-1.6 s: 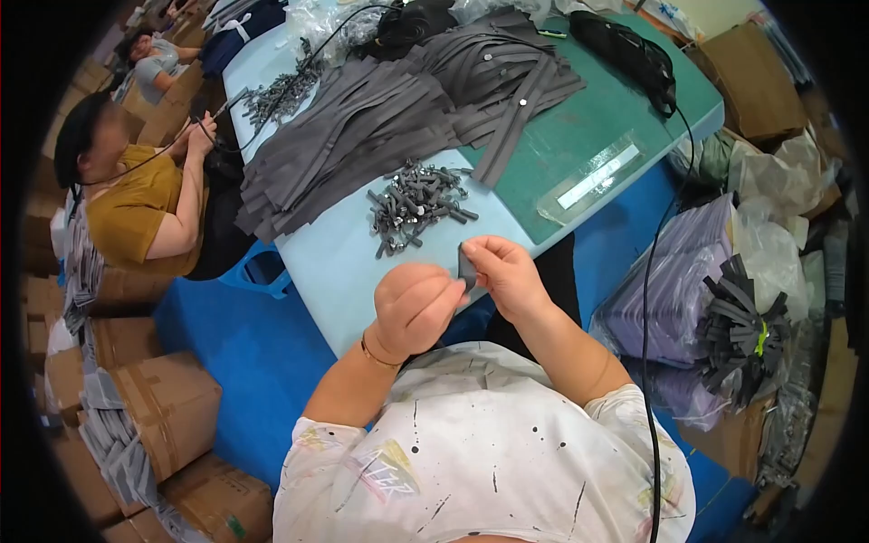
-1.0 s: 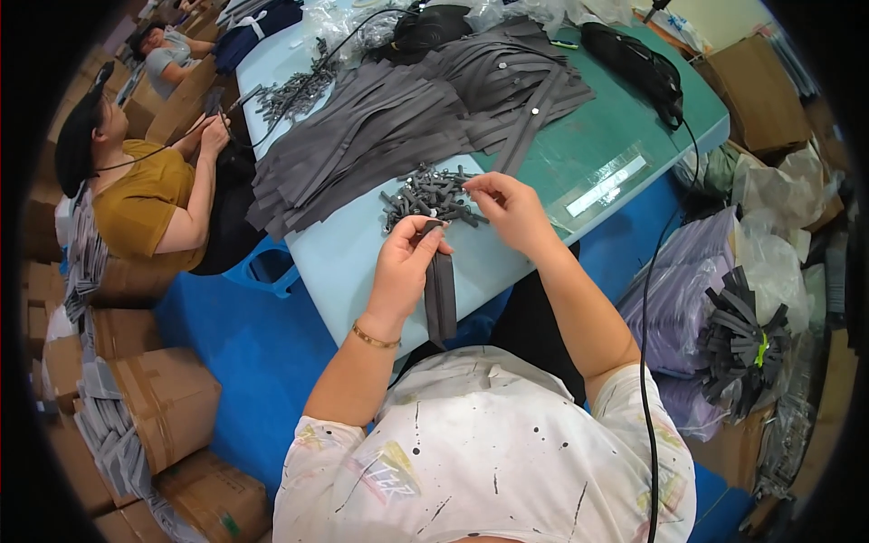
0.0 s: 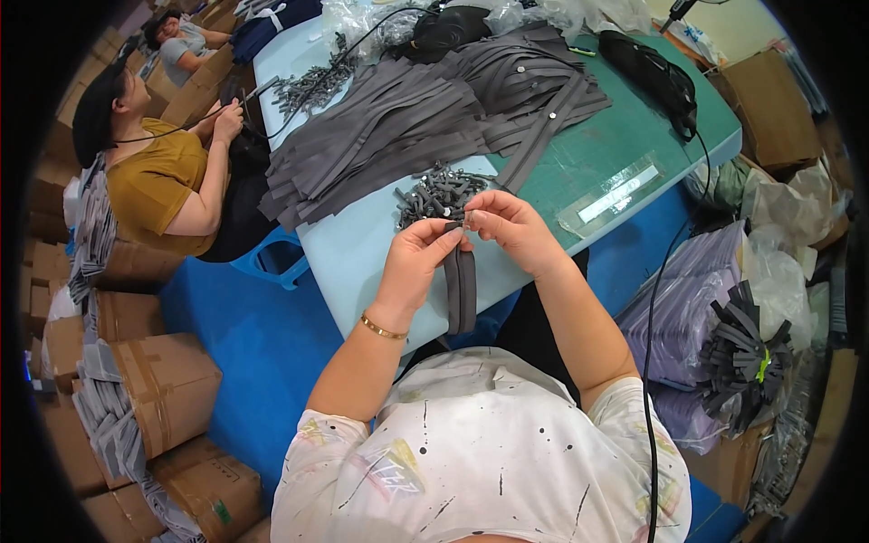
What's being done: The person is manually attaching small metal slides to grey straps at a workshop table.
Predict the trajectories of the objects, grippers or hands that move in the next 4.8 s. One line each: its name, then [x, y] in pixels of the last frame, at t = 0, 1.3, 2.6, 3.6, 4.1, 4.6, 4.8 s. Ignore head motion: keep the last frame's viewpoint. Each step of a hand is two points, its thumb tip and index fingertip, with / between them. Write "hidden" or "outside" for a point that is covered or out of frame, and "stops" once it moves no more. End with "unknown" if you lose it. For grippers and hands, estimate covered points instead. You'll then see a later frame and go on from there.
small metal slide with grey pull tab: [466, 221] [445, 219] [451, 221] [448, 215] stops
left hand: [454, 232]/[461, 228] [432, 228]/[432, 207] [435, 229]/[442, 215] [439, 228]/[440, 218] [450, 236]/[450, 229] [453, 235]/[452, 227] [453, 240]/[456, 234]
right hand: [477, 217]/[468, 211] [452, 227]/[446, 202] [456, 237]/[456, 233] [458, 222]/[459, 221] [464, 229]/[454, 216] stops

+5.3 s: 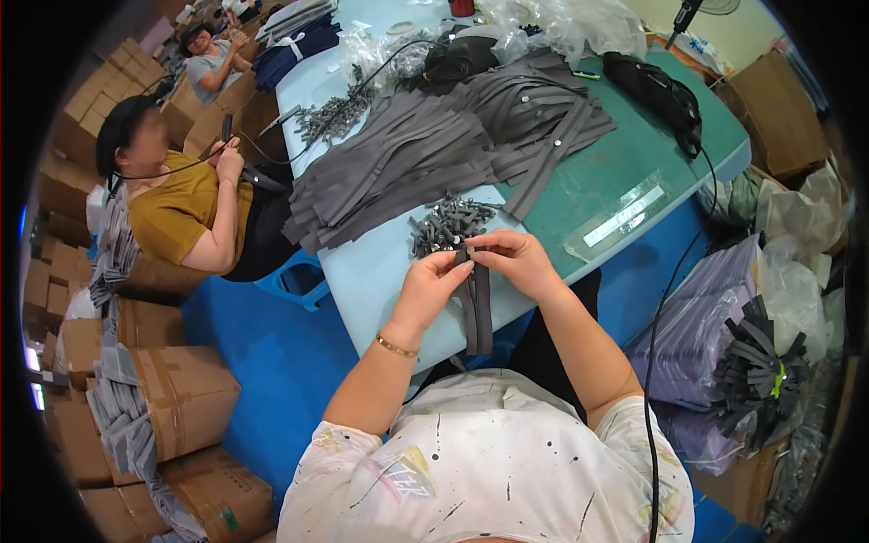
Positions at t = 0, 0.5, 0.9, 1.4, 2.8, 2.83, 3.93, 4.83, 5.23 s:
grey zipper strap: [475, 301] [477, 302] [476, 308] [477, 308] [470, 312] [471, 313] [465, 313] [551, 134] [551, 134]
small metal slide with grey pull tab: [468, 247] [470, 252] [474, 255] [482, 252] [467, 261] [467, 262] [466, 254] [560, 126] [560, 126]
left hand: [468, 267]/[474, 260] [473, 268]/[476, 275] [472, 267]/[469, 277] [470, 261]/[476, 264] [474, 272]/[483, 277] [473, 272]/[483, 277] [472, 267]/[474, 258] [467, 154]/[449, 129] [415, 236]/[406, 219]
right hand: [477, 258]/[468, 243] [478, 260]/[469, 245] [478, 265]/[470, 250] [486, 256]/[477, 243] [476, 260]/[471, 254] [476, 260]/[471, 255] [475, 259]/[473, 254] [597, 96]/[602, 96] [512, 225]/[513, 212]

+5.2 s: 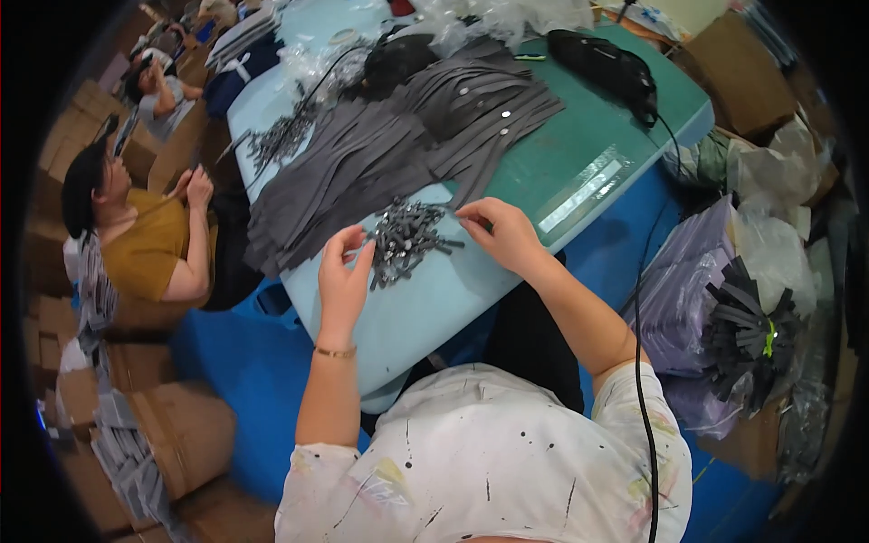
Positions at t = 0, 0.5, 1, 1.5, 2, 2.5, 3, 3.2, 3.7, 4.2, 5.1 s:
grey zipper strap: hidden hidden hidden [401, 245] [399, 321] [421, 360] [407, 362] [370, 346] [401, 330] [411, 317] [421, 314]
left hand: [368, 249]/[358, 233] [372, 253]/[359, 243] [333, 175]/[324, 169] [387, 282]/[383, 268] [393, 286]/[398, 282] [427, 339]/[422, 330] [390, 335]/[390, 323] [327, 285]/[347, 282] [410, 263]/[414, 253] stops
right hand: [465, 223]/[464, 210] [435, 264]/[438, 246] [443, 252]/[445, 242] [417, 226]/[402, 221] [405, 313]/[411, 274] [438, 327]/[434, 318] [417, 320]/[415, 322] [405, 283]/[402, 274] [430, 246]/[426, 231] [429, 256]/[421, 244] [429, 252]/[422, 239]

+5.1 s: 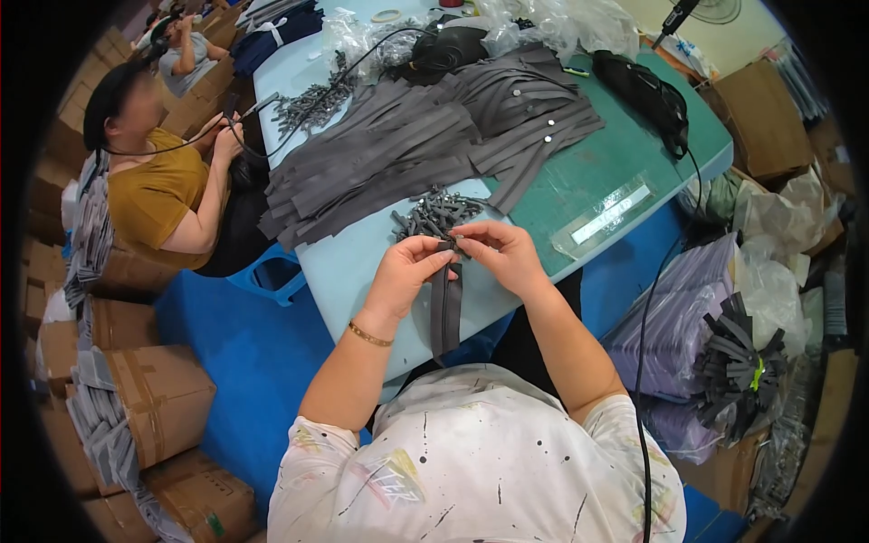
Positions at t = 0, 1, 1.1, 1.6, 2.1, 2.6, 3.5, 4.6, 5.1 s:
grey zipper strap: [445, 305] [450, 297] [450, 297] [450, 298] [448, 299] [452, 301] [452, 301] [458, 296] [462, 296]
left hand: [447, 252]/[450, 246] [442, 247]/[436, 225] [442, 247]/[436, 226] [444, 249]/[440, 240] [437, 246]/[437, 223] [424, 251]/[425, 226] [442, 255]/[448, 238] [449, 252]/[447, 247] [451, 256]/[451, 249]
right hand: [463, 243]/[457, 230] [456, 242]/[452, 220] [456, 241]/[451, 220] [456, 246]/[450, 231] [450, 247]/[447, 232] [452, 243]/[447, 228] [456, 252]/[459, 251] [465, 256]/[454, 238] [469, 254]/[458, 237]

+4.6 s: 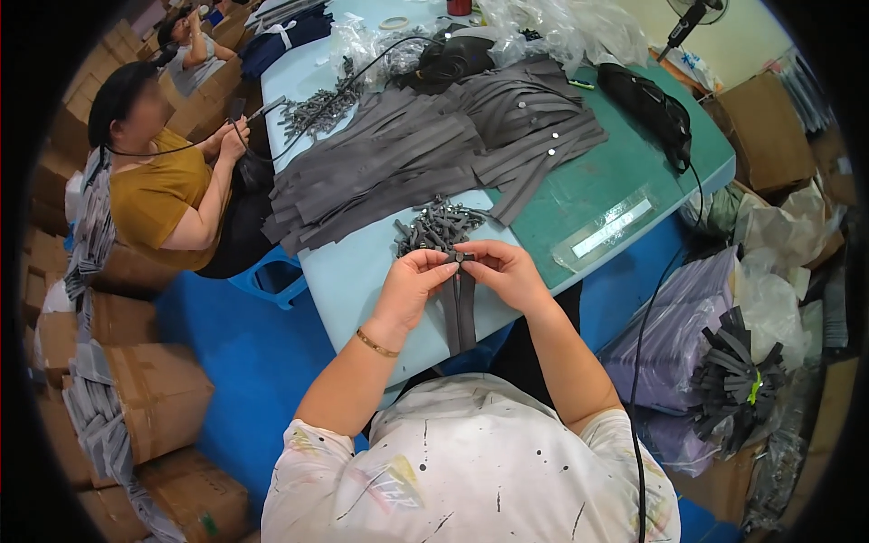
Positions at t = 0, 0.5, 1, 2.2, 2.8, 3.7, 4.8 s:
grey zipper strap: [459, 307] [462, 306] [466, 305] [460, 317] [454, 320] [450, 323] [450, 329]
left hand: [451, 263]/[449, 258] [453, 267]/[453, 260] [459, 270]/[468, 272] [467, 278]/[475, 285] [463, 274]/[472, 280] stops
right hand: [466, 267]/[456, 249] [470, 266]/[460, 248] [472, 263]/[463, 247] [472, 273]/[470, 268] [474, 266]/[475, 263] [470, 270]/[474, 264] [470, 275]/[468, 268]

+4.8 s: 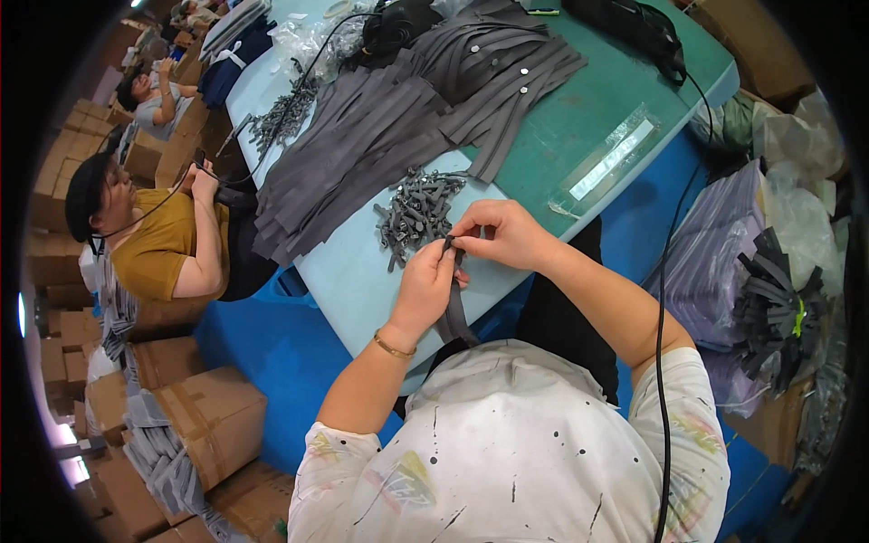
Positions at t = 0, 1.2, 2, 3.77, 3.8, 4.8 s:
grey zipper strap: [452, 305] [451, 295] [486, 129] stops
small metal slide with grey pull tab: [451, 239] [444, 239] [490, 116] stops
left hand: [453, 252]/[465, 251] [449, 249]/[442, 234] [474, 108]/[450, 88] [402, 279]/[401, 263] [401, 267]/[398, 252] [405, 270]/[410, 262]
right hand: [460, 245]/[457, 238] [459, 242]/[454, 240] [576, 41]/[574, 40] [412, 234]/[412, 223] [412, 240]/[411, 233] [432, 259]/[427, 262]

